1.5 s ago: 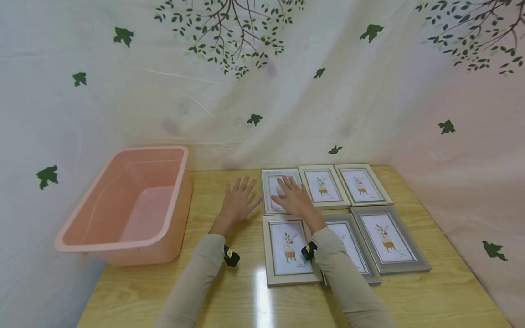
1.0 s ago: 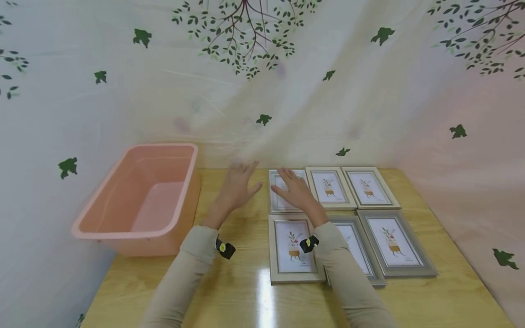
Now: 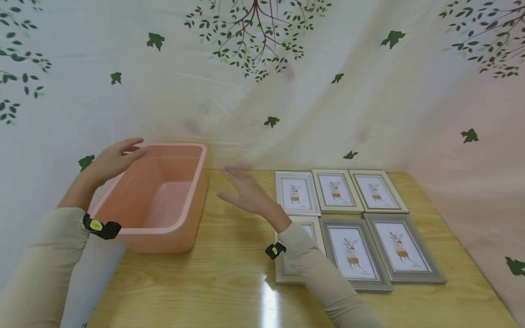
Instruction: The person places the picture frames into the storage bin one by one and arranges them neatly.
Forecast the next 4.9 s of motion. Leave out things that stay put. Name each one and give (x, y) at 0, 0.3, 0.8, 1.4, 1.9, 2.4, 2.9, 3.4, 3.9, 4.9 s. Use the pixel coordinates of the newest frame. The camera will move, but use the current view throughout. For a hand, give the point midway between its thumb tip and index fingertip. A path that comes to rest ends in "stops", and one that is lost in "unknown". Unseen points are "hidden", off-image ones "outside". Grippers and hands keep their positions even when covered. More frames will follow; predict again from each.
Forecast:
pink plastic storage bin: (154, 196) (154, 196) (155, 196) (167, 196) (196, 191) (220, 186) (233, 185) stops
left hand: (148, 146) (124, 160) (123, 172) (135, 178) (163, 175) (188, 170) (199, 166) stops
right hand: (220, 181) (197, 188) (186, 195) (203, 194) (232, 187) (257, 183) (270, 182) (271, 182) (271, 183) (332, 157)

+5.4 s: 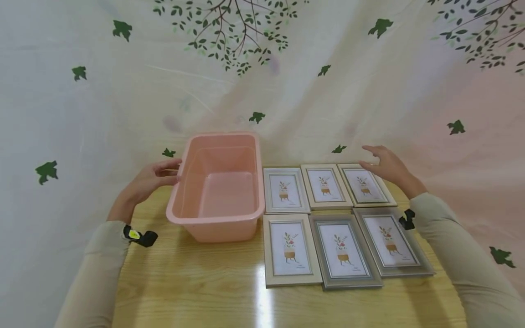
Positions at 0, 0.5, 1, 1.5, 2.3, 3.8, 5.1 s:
silver-gold picture frame: (366, 185) (366, 185) (366, 185) (368, 185) (367, 184) (369, 174) (344, 146)
right hand: (361, 155) (377, 166) (380, 174) (378, 178) (379, 183) (379, 163) (363, 132)

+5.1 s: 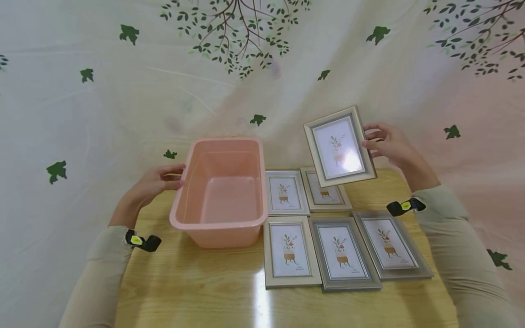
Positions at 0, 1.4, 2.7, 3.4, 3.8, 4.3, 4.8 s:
silver-gold picture frame: (340, 147) (261, 118) (223, 140) (224, 151) (224, 154) (225, 161) (227, 161)
right hand: (361, 135) (290, 113) (239, 129) (240, 142) (242, 148) (243, 147) (243, 141)

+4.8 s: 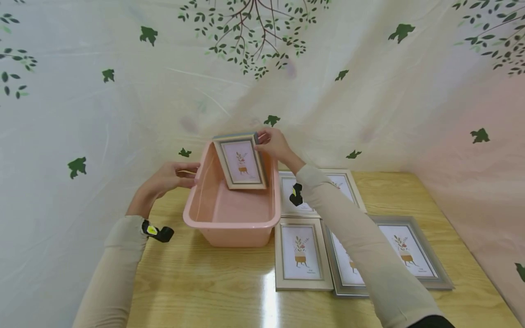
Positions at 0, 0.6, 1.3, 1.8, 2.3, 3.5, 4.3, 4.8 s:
right hand: (256, 142) (258, 144) (262, 140) (263, 137) (264, 137) (295, 144) (346, 166) (354, 179)

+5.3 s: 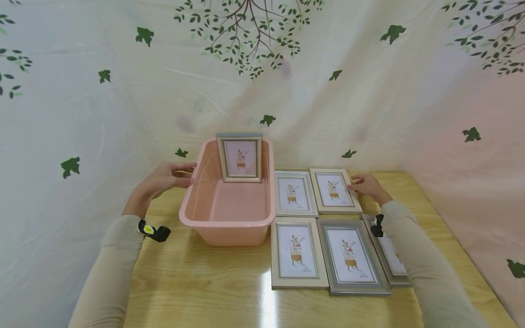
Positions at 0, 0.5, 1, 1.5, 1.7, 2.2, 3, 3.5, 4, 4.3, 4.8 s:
cream picture frame: (335, 191) (334, 191) (335, 190) (335, 191) (335, 190) (337, 190) (335, 189) (336, 188) (336, 186) (336, 185) (336, 180)
right hand: (351, 183) (347, 184) (345, 185) (347, 184) (347, 184) (350, 182) (351, 176) (351, 174) (351, 170) (352, 170) (355, 167)

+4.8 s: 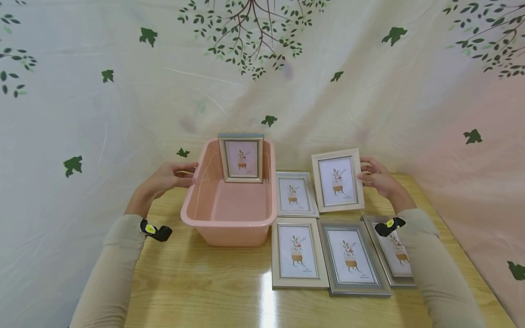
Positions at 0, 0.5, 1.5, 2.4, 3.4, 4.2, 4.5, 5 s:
cream picture frame: (337, 180) (339, 174) (325, 148) (286, 128) (246, 137) (240, 149) (241, 151) (242, 153)
right hand: (356, 168) (359, 162) (349, 137) (313, 116) (272, 124) (265, 135) (265, 138) (266, 142)

